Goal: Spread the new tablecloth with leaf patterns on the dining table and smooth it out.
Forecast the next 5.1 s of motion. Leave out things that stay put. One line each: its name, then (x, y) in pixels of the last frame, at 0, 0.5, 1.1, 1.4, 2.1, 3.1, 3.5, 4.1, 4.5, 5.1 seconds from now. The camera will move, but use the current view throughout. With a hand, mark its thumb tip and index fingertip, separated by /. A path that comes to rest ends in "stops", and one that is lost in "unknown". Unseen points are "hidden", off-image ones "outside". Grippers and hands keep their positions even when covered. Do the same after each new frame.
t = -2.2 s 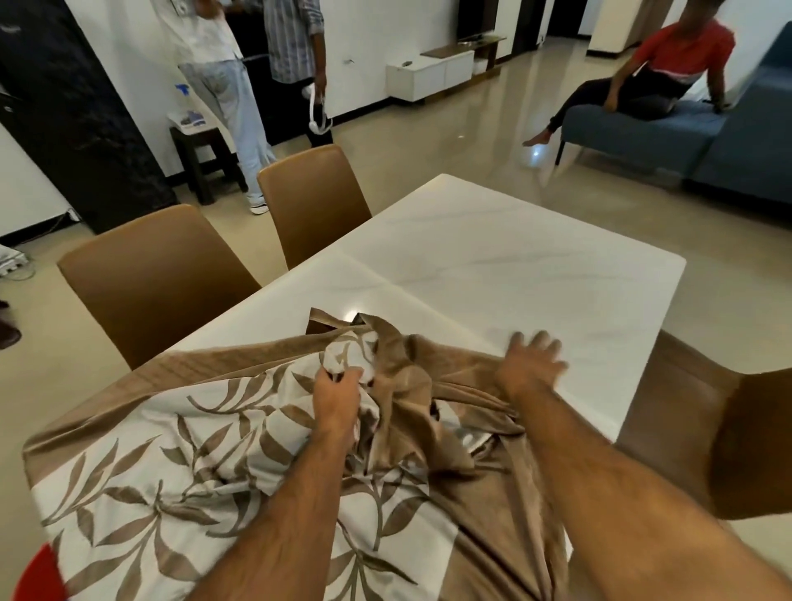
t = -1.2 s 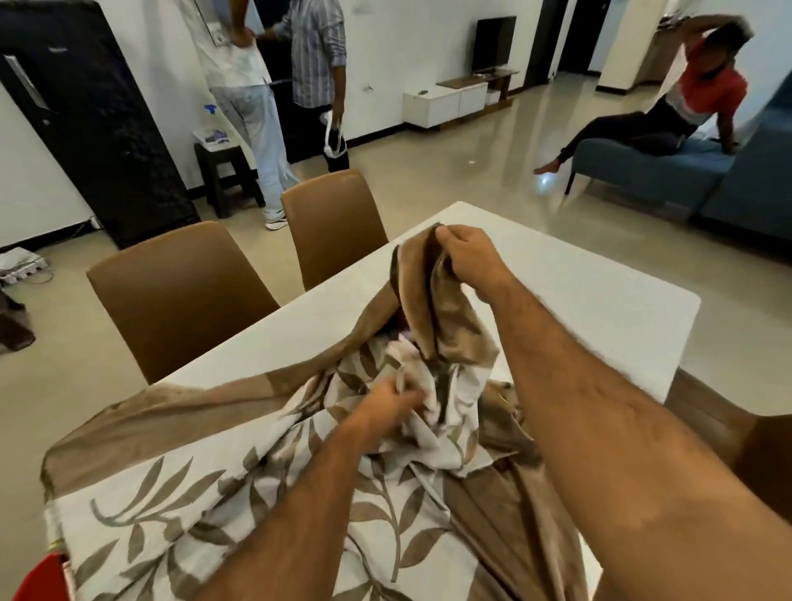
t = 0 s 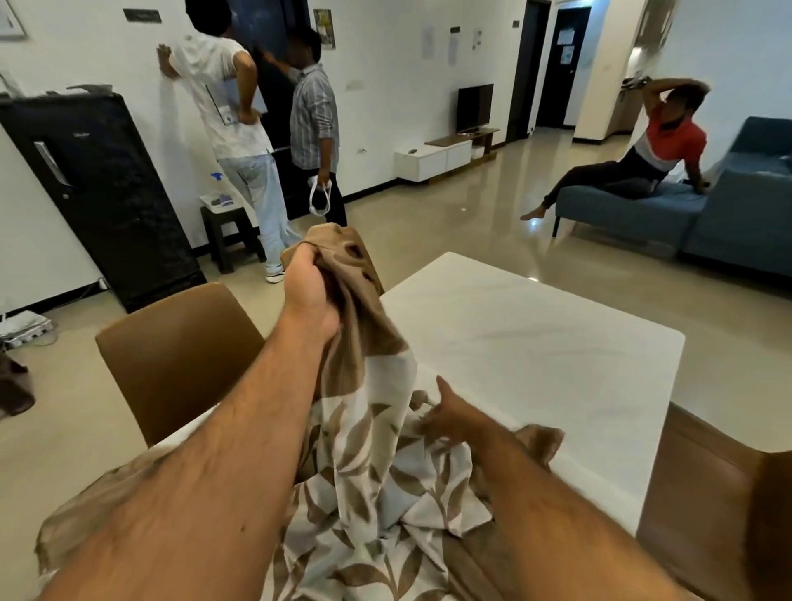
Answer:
brown and white leaf-patterned tablecloth: (365, 496) (358, 511) (354, 503) (382, 467) (444, 435) (426, 466) (388, 473) (355, 534) stops
left hand: (319, 242)/(349, 239) (255, 303)/(284, 292) (223, 301)/(247, 289) (237, 282)/(236, 275) (350, 251)/(354, 241) (390, 340)/(394, 337) (429, 420)/(426, 411) outside/(474, 570) outside outside
right hand: (415, 431)/(432, 379) (412, 440)/(426, 457) (479, 351)/(477, 360) (570, 317)/(572, 333) (626, 284)/(622, 276) (483, 375)/(485, 382) (471, 394)/(472, 392) (533, 553)/(540, 525) outside/(533, 568) (585, 599)/(571, 565)

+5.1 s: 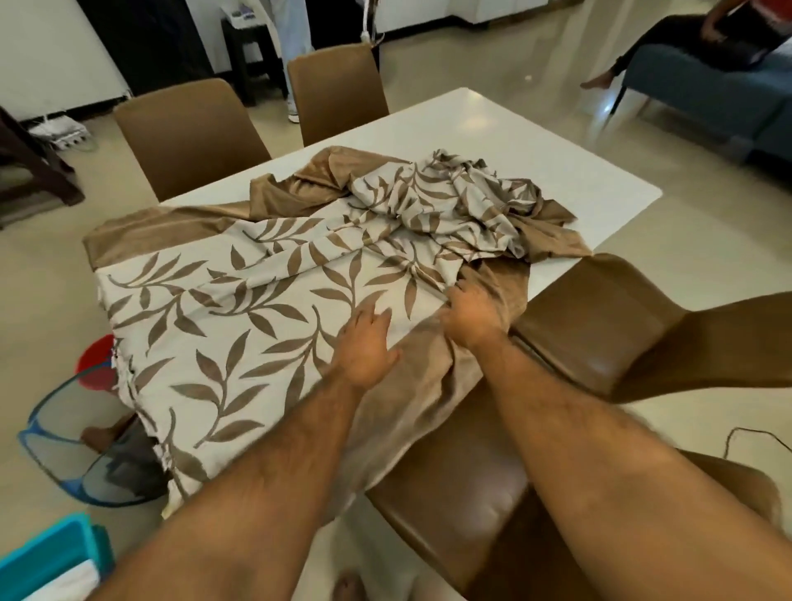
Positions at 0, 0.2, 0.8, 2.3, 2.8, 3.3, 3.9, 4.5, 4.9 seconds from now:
brown and white leaf-patterned tablecloth: (309, 279) (309, 279) (309, 279) (309, 279) (309, 279) (309, 279) (309, 279) (347, 302) (364, 284)
left hand: (402, 347)/(389, 306) (431, 339)/(410, 296) (643, 375)/(597, 338) (743, 181)/(699, 179) (711, 164)/(677, 171) (711, 128)/(690, 141) (606, 140)/(592, 150) (529, 176)/(524, 192) (539, 106)/(532, 114)
right hand: (445, 309)/(447, 297) (458, 317)/(460, 302) (686, 367)/(675, 340) (730, 177)/(706, 170) (693, 159)/(672, 158) (701, 100)/(681, 102) (606, 104)/(586, 107) (506, 142)/(498, 140) (489, 139)/(492, 157)

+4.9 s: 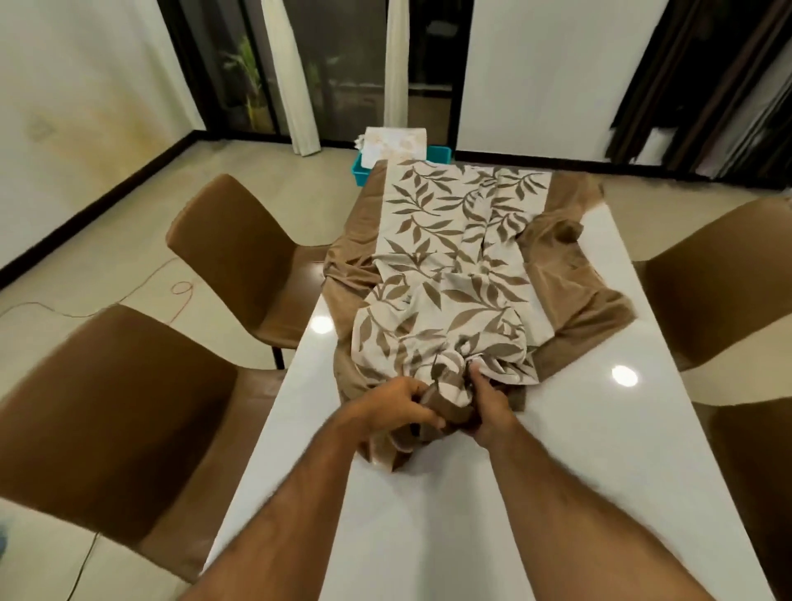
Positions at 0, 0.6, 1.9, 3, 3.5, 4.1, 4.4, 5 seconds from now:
brown and white leaf-patterned tablecloth: (452, 285) (441, 284) (456, 326) (426, 380) (417, 386) (436, 376) (427, 377) (422, 369)
left hand: (442, 422)/(443, 414) (506, 412)/(499, 444) (333, 463)/(369, 428) outside outside (362, 600)/(343, 572) outside (562, 577)/(530, 541)
right hand: (464, 363)/(450, 378) (504, 327)/(499, 327) outside/(735, 398) outside outside outside outside (679, 564)/(674, 580)

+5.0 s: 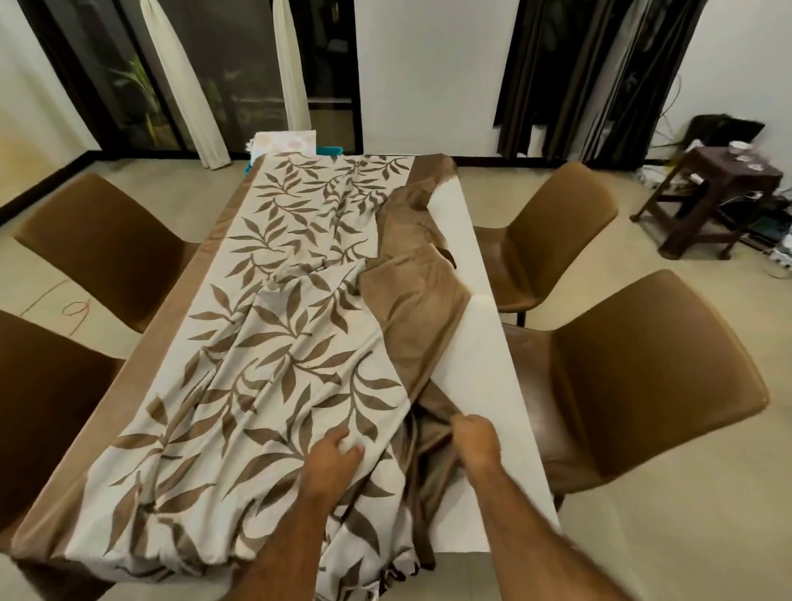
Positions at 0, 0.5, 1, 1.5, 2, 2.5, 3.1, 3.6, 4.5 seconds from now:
brown and white leaf-patterned tablecloth: (303, 335) (326, 339) (374, 334) (421, 335) (426, 302) (423, 288) (434, 289) (415, 288) (387, 304)
left hand: (361, 446)/(346, 430) (523, 443)/(502, 430) (580, 418)/(579, 443) (664, 469)/(681, 486) (602, 375)/(585, 385) (577, 378)/(570, 384) (585, 379)/(598, 376) (523, 355)/(495, 343) (434, 394)/(416, 378)
right hand: (454, 419)/(450, 432) (608, 421)/(590, 410) (587, 432)/(584, 438) (595, 422)/(594, 426) (616, 408)/(606, 412) (599, 370)/(607, 390) (554, 293)/(545, 298) (582, 315)/(578, 320) (457, 378)/(448, 356)

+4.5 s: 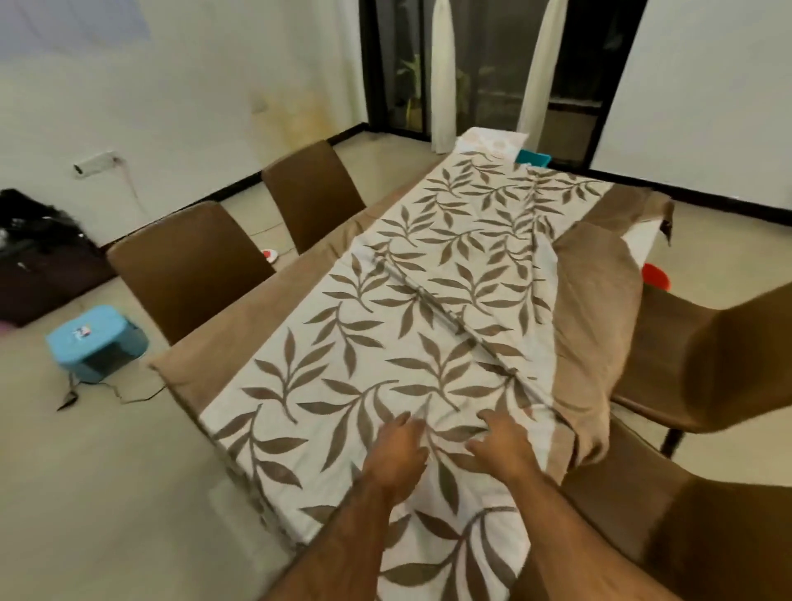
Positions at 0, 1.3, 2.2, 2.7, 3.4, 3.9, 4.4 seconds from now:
brown and white leaf-patterned tablecloth: (433, 328) (347, 285) (355, 308) (368, 299) (363, 298) (379, 313) (364, 311)
left hand: (427, 440)/(425, 414) (219, 349)/(210, 332) (290, 322)/(287, 299) (297, 319)/(300, 295) (311, 351)/(317, 311) (334, 337)/(340, 300) (324, 342)/(317, 323)
right hand: (465, 441)/(478, 414) (285, 392)/(318, 358) (356, 372)/(409, 364) (391, 370)/(427, 358) (396, 403)/(456, 389) (433, 385)/(485, 366) (430, 421)/(460, 428)

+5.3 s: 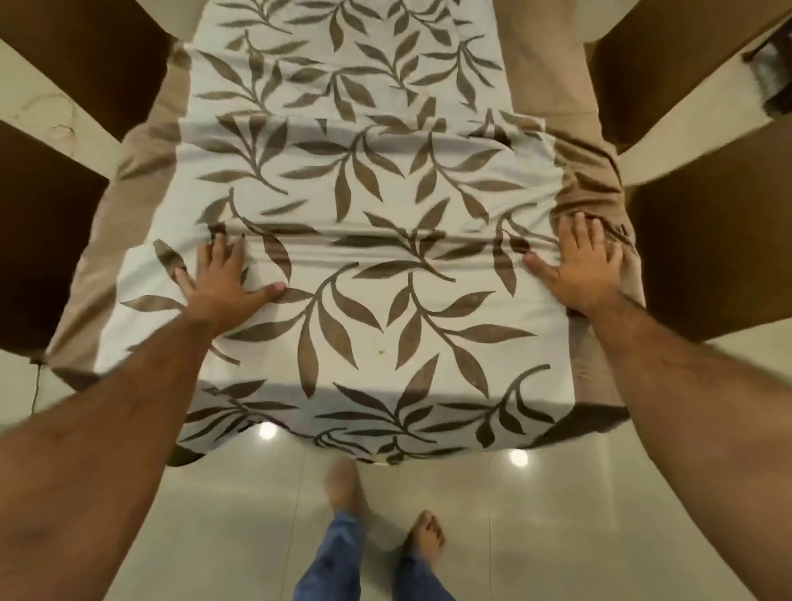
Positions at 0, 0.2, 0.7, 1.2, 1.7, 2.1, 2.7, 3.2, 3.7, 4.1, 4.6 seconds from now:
brown and white leaf-patterned tablecloth: (353, 161) (353, 140) (353, 126) (350, 114) (362, 109) (361, 97) (377, 50) (378, 57) (374, 46) stops
left hand: (282, 281)/(237, 233) (292, 263)/(248, 218) (211, 197)/(190, 186) (244, 159)/(226, 143) (263, 111)/(244, 105) (270, 62)/(251, 56) (284, 12)/(270, 1) (302, 15)/(290, 11) (291, 30)/(266, 22) (297, 69)/(274, 48) (287, 98)/(255, 68)
right hand: (526, 253)/(563, 218) (526, 232)/(563, 198) (511, 216)/(528, 195) (499, 153)/(524, 139) (495, 118)/(520, 116) (494, 76)/(521, 83) (504, 24)/(529, 20) (493, 25)/(518, 19) (505, 28)/(531, 16) (514, 62)/(544, 51) (464, 90)/(496, 74)

